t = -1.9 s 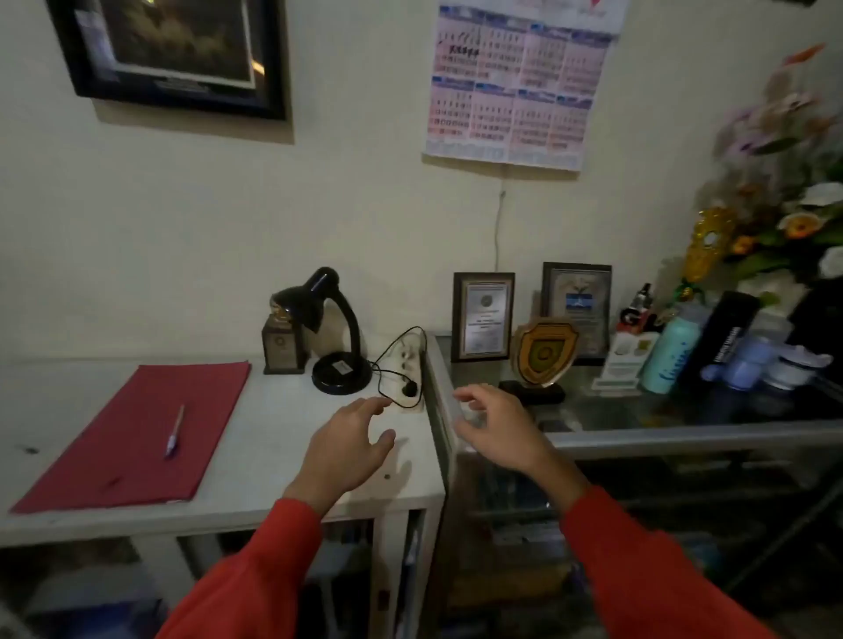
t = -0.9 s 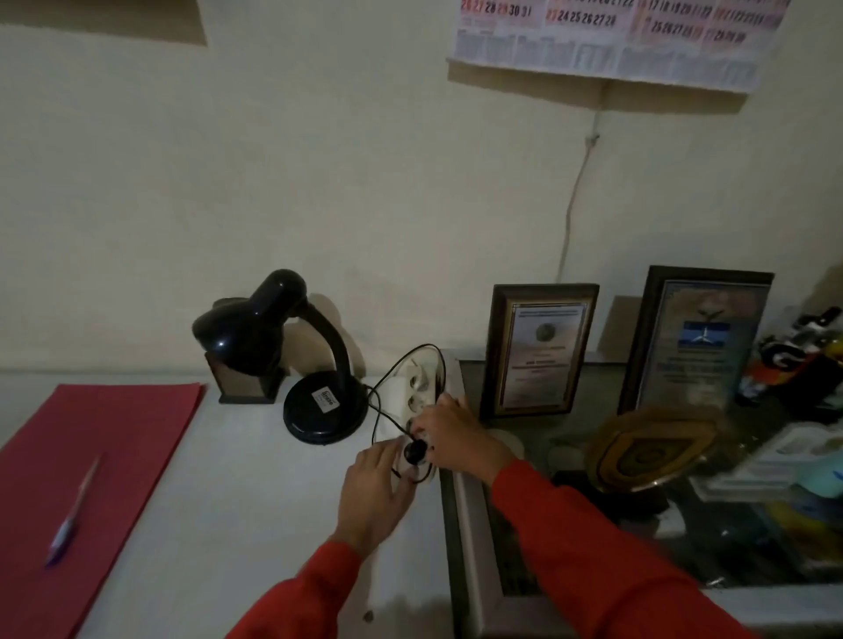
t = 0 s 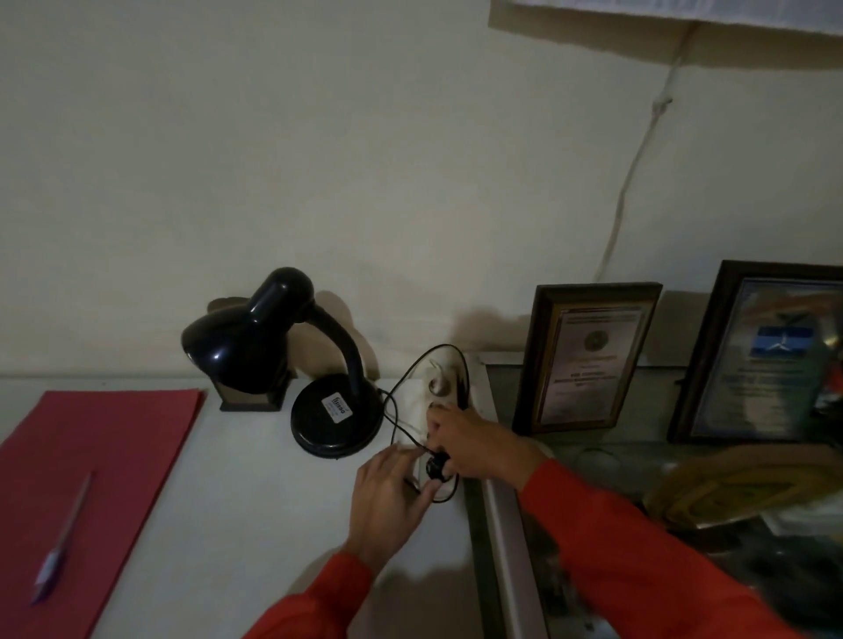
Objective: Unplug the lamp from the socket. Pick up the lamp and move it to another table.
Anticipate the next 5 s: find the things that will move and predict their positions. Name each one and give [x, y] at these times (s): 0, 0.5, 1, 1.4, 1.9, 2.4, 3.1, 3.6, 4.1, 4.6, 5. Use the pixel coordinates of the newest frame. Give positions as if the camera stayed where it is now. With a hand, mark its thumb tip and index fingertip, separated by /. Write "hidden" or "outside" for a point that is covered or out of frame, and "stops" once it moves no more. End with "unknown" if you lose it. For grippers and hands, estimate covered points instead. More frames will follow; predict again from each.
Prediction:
black desk lamp: [306, 361] [306, 361] [306, 361] [306, 359] [290, 390] [232, 440] [227, 443] [239, 416] [208, 423] outside hidden
black two-pin lamp plug: [439, 465] [440, 452] [441, 414] [429, 369] [424, 344] [381, 355] [388, 282] [413, 199] [502, 182] hidden hidden
left hand: [439, 480]/[425, 452] [438, 480]/[426, 447] [364, 401]/[360, 399] [355, 344]/[354, 342] [318, 382]/[347, 370] [209, 448]/[257, 445] [262, 371]/[192, 345] [256, 368]/[195, 317] [203, 345]/[45, 277] unknown
right hand: [443, 471]/[438, 449] [438, 456]/[438, 446] [437, 418]/[424, 404] [430, 379]/[422, 381] [427, 362]/[438, 349] [385, 372]/[385, 354] [385, 306]/[382, 281] [408, 233]/[404, 192] [500, 228]/[495, 170] unknown

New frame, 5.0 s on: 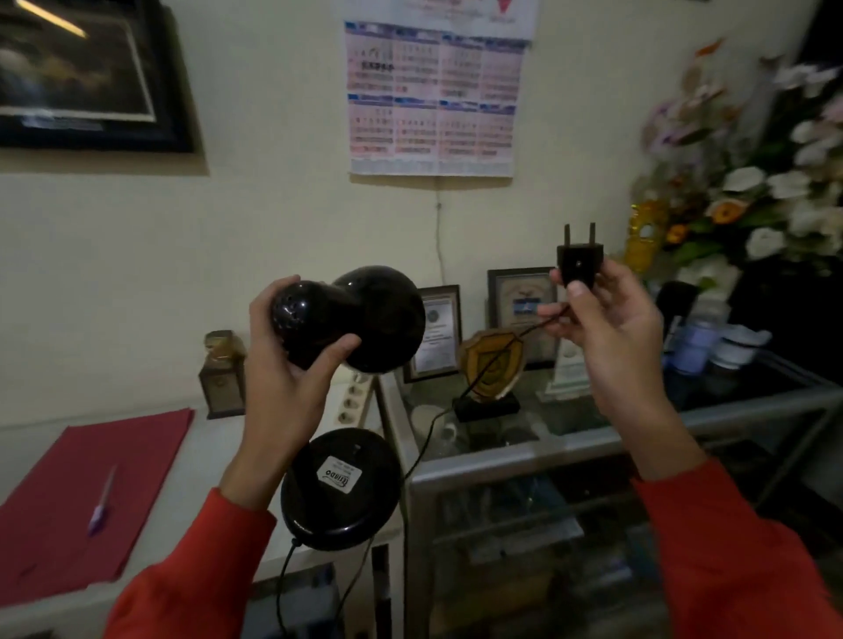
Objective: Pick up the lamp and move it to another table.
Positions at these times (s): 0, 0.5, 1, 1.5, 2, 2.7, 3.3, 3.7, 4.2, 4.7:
black desk lamp: [342, 398] [494, 481] outside hidden hidden hidden hidden hidden hidden hidden
black two-pin lamp plug: [580, 261] outside hidden hidden hidden hidden hidden hidden hidden hidden
left hand: [354, 341]/[306, 283] [543, 441]/[500, 348] outside unknown
right hand: [572, 282]/[575, 251] outside unknown

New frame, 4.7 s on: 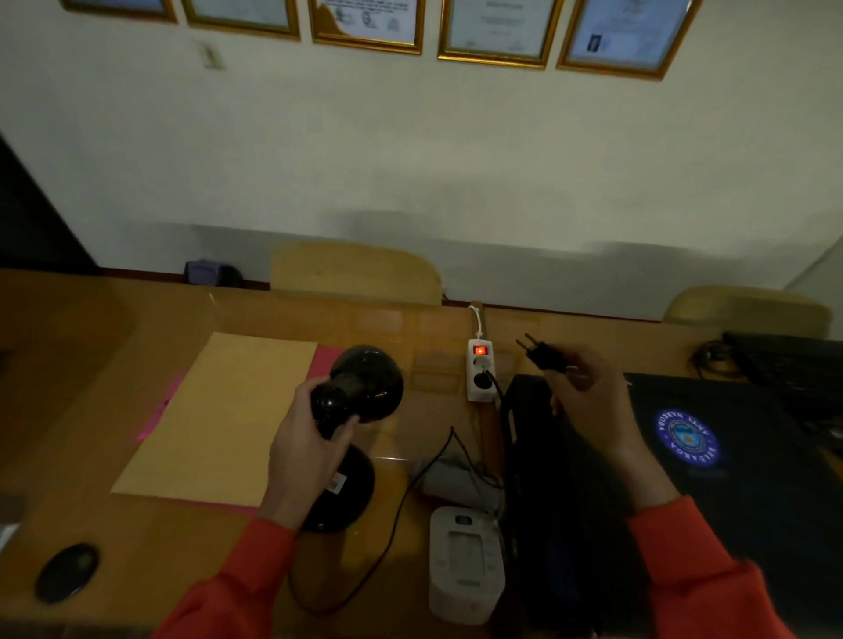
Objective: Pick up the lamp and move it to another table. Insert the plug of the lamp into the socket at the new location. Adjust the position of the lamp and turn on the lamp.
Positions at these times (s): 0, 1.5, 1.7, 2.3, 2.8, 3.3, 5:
black desk lamp: [348, 435] [333, 423] [333, 423] [333, 423] [333, 423] [333, 423] [344, 436]
black two-pin lamp plug: [545, 357] [497, 340] [487, 354] [482, 357] stops
left hand: [357, 422]/[330, 383] [453, 409]/[460, 392] [449, 421]/[455, 397] [451, 424]/[455, 397] [450, 424]/[454, 396] [451, 423]/[455, 397] [319, 498]/[322, 464]
right hand: [547, 370]/[541, 345] [506, 339]/[494, 336] [494, 349]/[485, 349] [491, 348]/[486, 348] [490, 354]/[478, 354] [490, 353]/[479, 353] [377, 525]/[378, 521]

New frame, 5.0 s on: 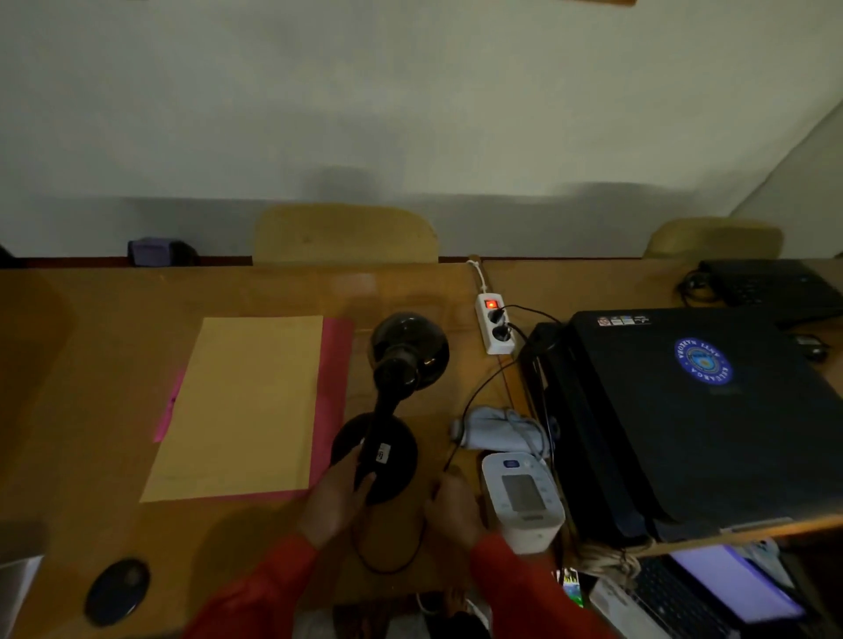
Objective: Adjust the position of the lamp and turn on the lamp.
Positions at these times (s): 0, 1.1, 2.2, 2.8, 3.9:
black desk lamp: [387, 406] [409, 418] [419, 441] [427, 468] [424, 468]
left hand: [373, 470]/[367, 436] [401, 523]/[401, 461] [386, 527]/[399, 487] [399, 568]/[409, 531] [423, 595]/[416, 523]
right hand: [435, 485]/[432, 480] [457, 475]/[448, 460] [439, 539]/[441, 497] [467, 548]/[457, 527] [458, 544]/[457, 519]

